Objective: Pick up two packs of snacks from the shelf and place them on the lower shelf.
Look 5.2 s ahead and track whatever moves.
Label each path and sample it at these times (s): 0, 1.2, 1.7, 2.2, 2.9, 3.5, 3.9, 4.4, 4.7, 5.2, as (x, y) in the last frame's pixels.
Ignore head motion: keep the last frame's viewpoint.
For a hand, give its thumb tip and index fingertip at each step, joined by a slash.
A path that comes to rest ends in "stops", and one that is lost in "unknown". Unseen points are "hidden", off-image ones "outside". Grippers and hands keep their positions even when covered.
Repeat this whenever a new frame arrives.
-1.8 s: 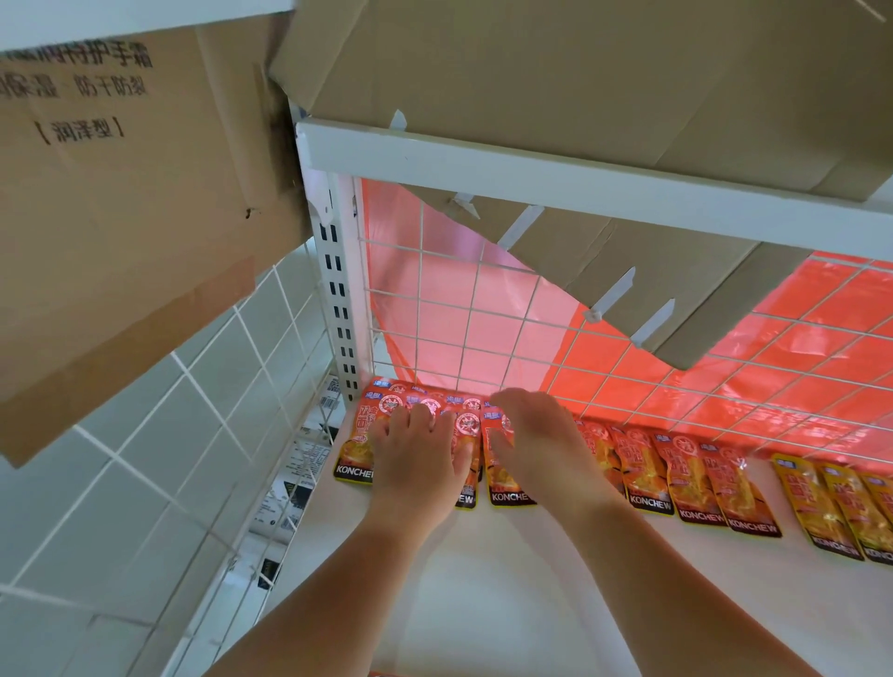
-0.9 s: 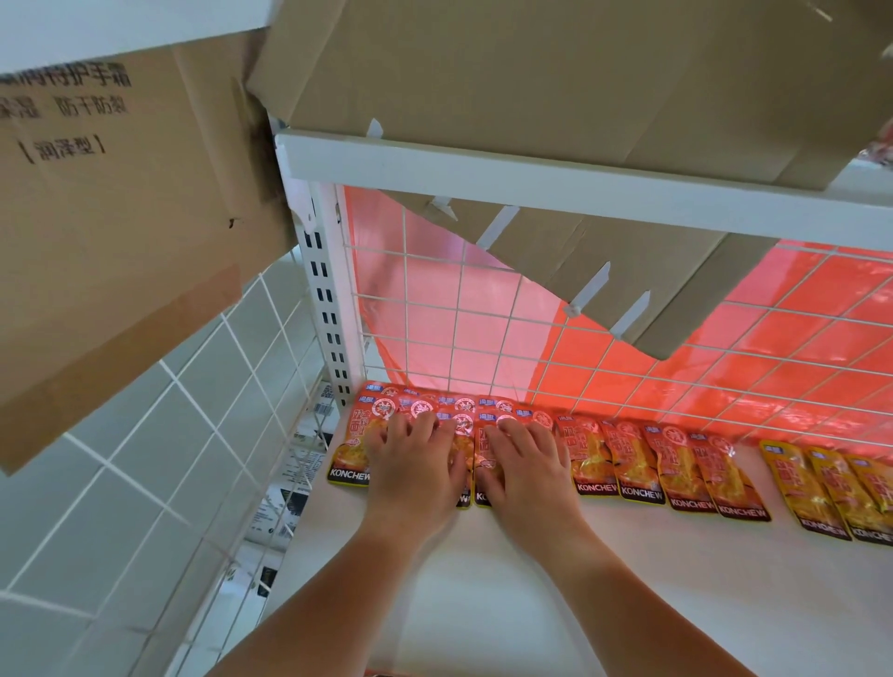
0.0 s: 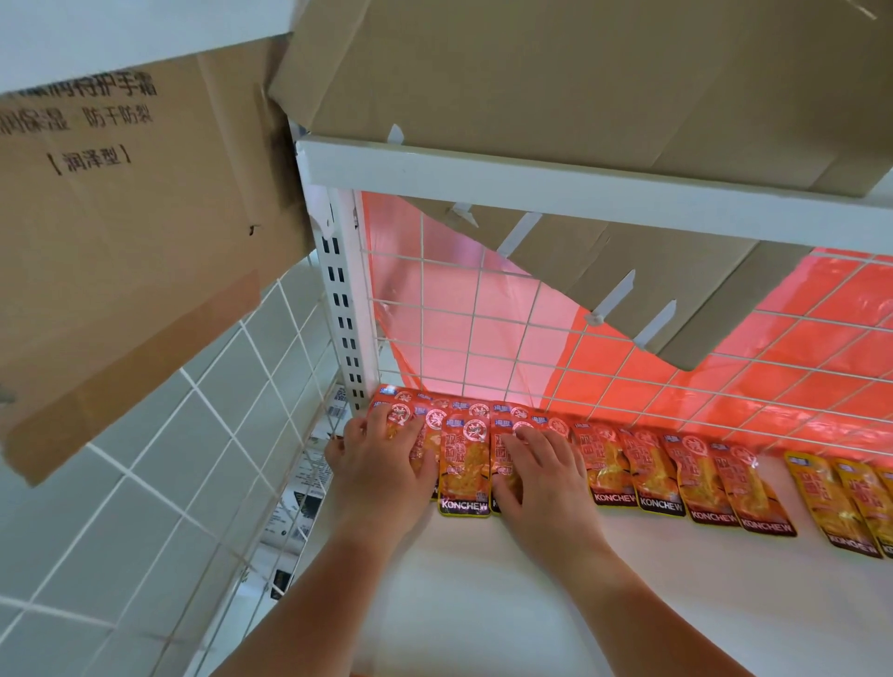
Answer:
left hand: (425, 444)/(415, 417) (425, 443)/(415, 418) (427, 442)/(416, 414) (427, 439)/(414, 413) (774, 554)/(778, 490) unknown
right hand: (500, 477)/(507, 442) (469, 502)/(479, 443) (472, 502)/(482, 436) (482, 492)/(494, 446) (796, 554)/(818, 499) unknown

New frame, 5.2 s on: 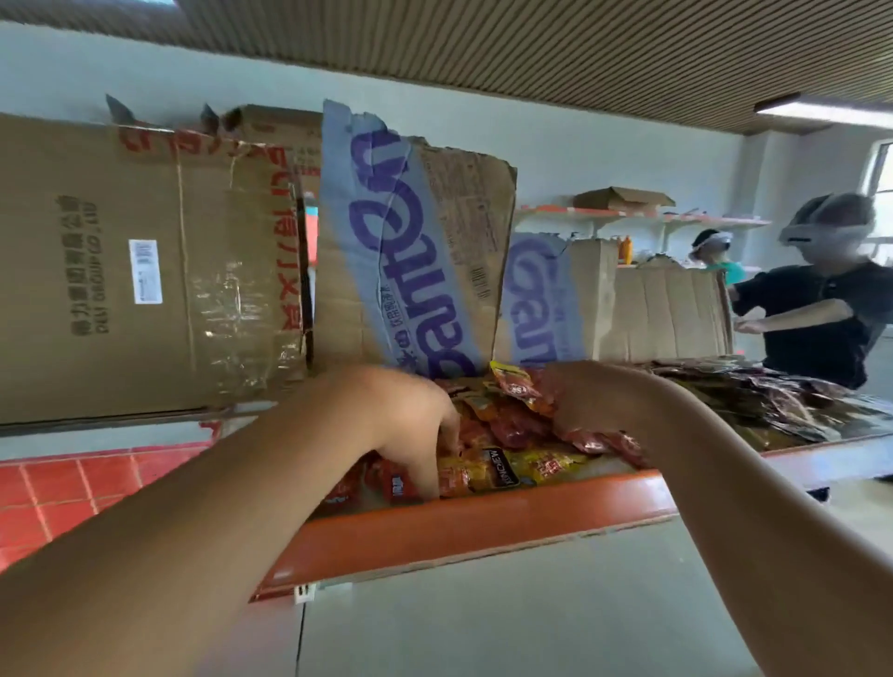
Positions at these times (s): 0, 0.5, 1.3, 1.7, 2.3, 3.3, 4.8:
red-orange Konchew snack pack: (446, 475) (438, 426) (403, 442) (429, 430) (436, 403) (88, 445) outside
red-orange Konchew snack pack: (527, 391) (513, 392) (485, 403) (497, 404) (504, 401) (257, 396) outside
left hand: (438, 496)/(460, 446) (415, 409)/(439, 414) (395, 403)/(413, 423) (444, 452)/(430, 406) (447, 427)/(441, 386) (102, 491)/(71, 415) outside
right hand: (562, 420)/(547, 409) (538, 376)/(523, 372) (532, 406)/(489, 369) (513, 401)/(483, 412) (501, 415)/(515, 403) (247, 436)/(272, 407) outside

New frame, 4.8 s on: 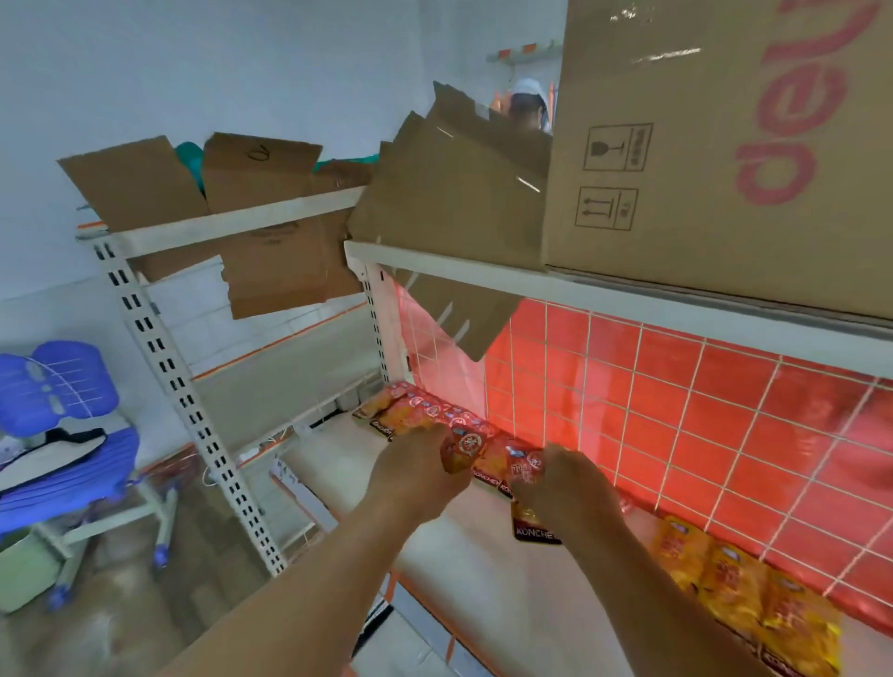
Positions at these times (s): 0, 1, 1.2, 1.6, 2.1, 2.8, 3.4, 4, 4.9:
red-orange Konchew snack pack: (530, 496) (497, 462) (491, 460) stops
left hand: (473, 464)/(459, 450) (472, 430)/(476, 431) (474, 433)/(478, 434) (471, 439)/(470, 440) (469, 438)/(472, 439) (454, 483)/(465, 453) (459, 467)/(468, 449) stops
right hand: (511, 476)/(539, 462) (484, 437)/(513, 446) (477, 435)/(506, 447) (478, 444)/(505, 442) (477, 447)/(509, 443) (488, 435)/(478, 426) (488, 432)/(479, 422) (489, 434)/(479, 425) (462, 488)/(493, 439)

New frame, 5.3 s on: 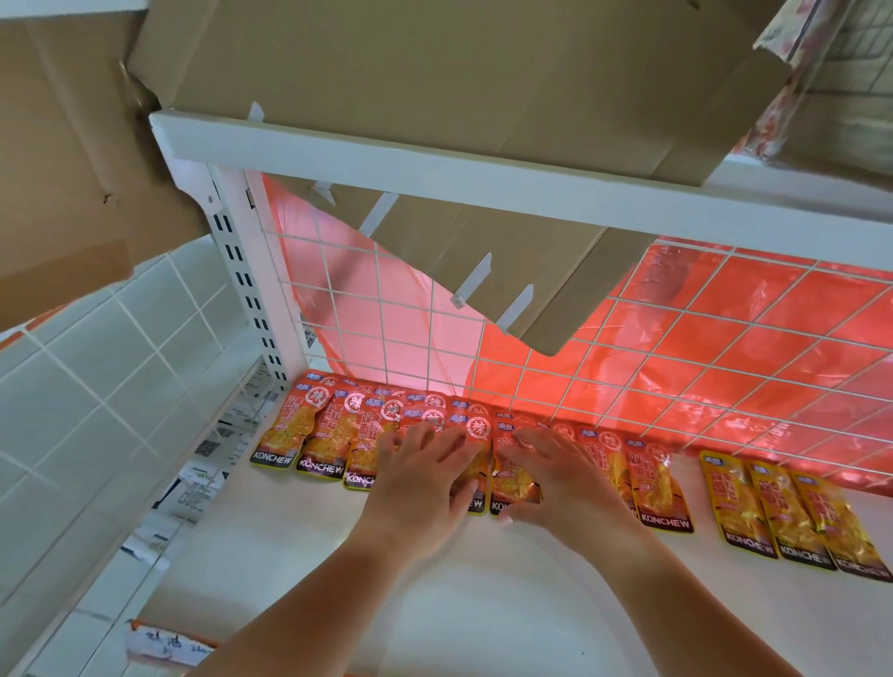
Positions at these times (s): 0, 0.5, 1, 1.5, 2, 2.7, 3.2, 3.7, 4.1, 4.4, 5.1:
red-orange Konchew snack pack: (420, 430) (420, 430) (420, 430) (420, 430) (420, 430) (420, 430) (425, 447) (421, 443) (422, 441) (423, 443) (421, 455)
left hand: (473, 478)/(475, 444) (471, 477)/(473, 444) (301, 424)/(311, 395) (305, 433)/(316, 403) (314, 427)/(315, 402) (455, 460)/(447, 428) (426, 459)/(432, 431) (437, 479)/(440, 441) (432, 467)/(435, 436) (431, 465)/(433, 433) (548, 494)/(547, 450)
right hand: (495, 511)/(498, 438) (497, 495)/(497, 438) (481, 489)/(483, 443) (489, 486)/(492, 443) (500, 483)/(504, 441) (578, 519)/(577, 472) (485, 523)/(480, 480) (466, 517)/(458, 476) (465, 518)/(458, 476) (465, 515)/(458, 474) (564, 505)/(568, 454)

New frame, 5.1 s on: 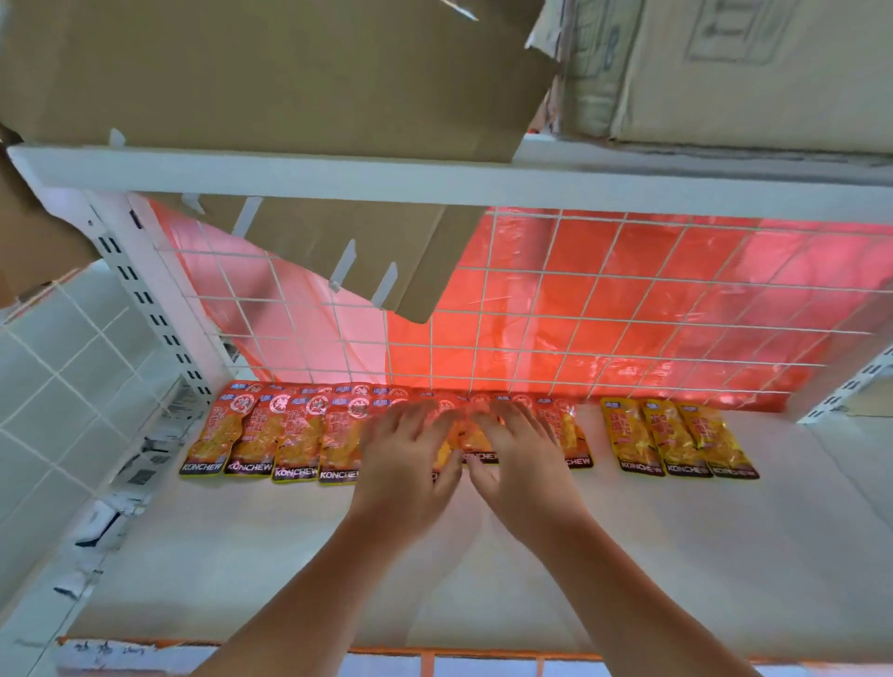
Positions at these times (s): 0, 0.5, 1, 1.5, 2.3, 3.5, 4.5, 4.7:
left hand: (455, 451)/(453, 414) outside unknown
right hand: (470, 458)/(472, 414) outside unknown

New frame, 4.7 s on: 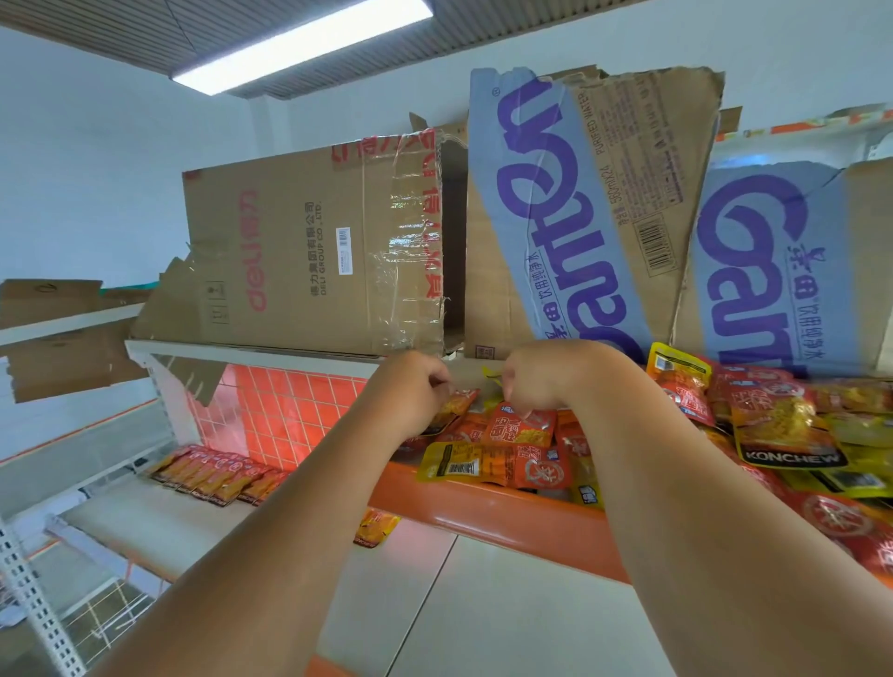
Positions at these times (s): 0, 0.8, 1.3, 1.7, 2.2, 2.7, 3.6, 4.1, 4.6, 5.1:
red-orange Konchew snack pack: (448, 412) (459, 406) (456, 411) (443, 423) (447, 409) (290, 336) (50, 449) (193, 455) (246, 476) (259, 488)
red-orange Konchew snack pack: (520, 424) (512, 385) (526, 408) (528, 404) (519, 345) (318, 309) (148, 445) (261, 476) (274, 492) (278, 496)
left hand: (451, 383)/(458, 390) (456, 391)/(445, 388) (448, 389)/(438, 398) (481, 410)/(439, 404) (467, 415)/(441, 400) (298, 368)/(285, 353) (61, 472)/(41, 463) (197, 467)/(200, 457) (250, 477)/(248, 468) (264, 488)/(271, 469)
right hand: (515, 405)/(511, 400) (509, 348)/(497, 332) (498, 394)/(524, 378) (504, 420)/(519, 384) (500, 352)/(521, 336) (304, 323)/(336, 317) (132, 450)/(157, 439) (244, 473)/(276, 463) (259, 482)/(286, 486) (267, 489)/(291, 486)

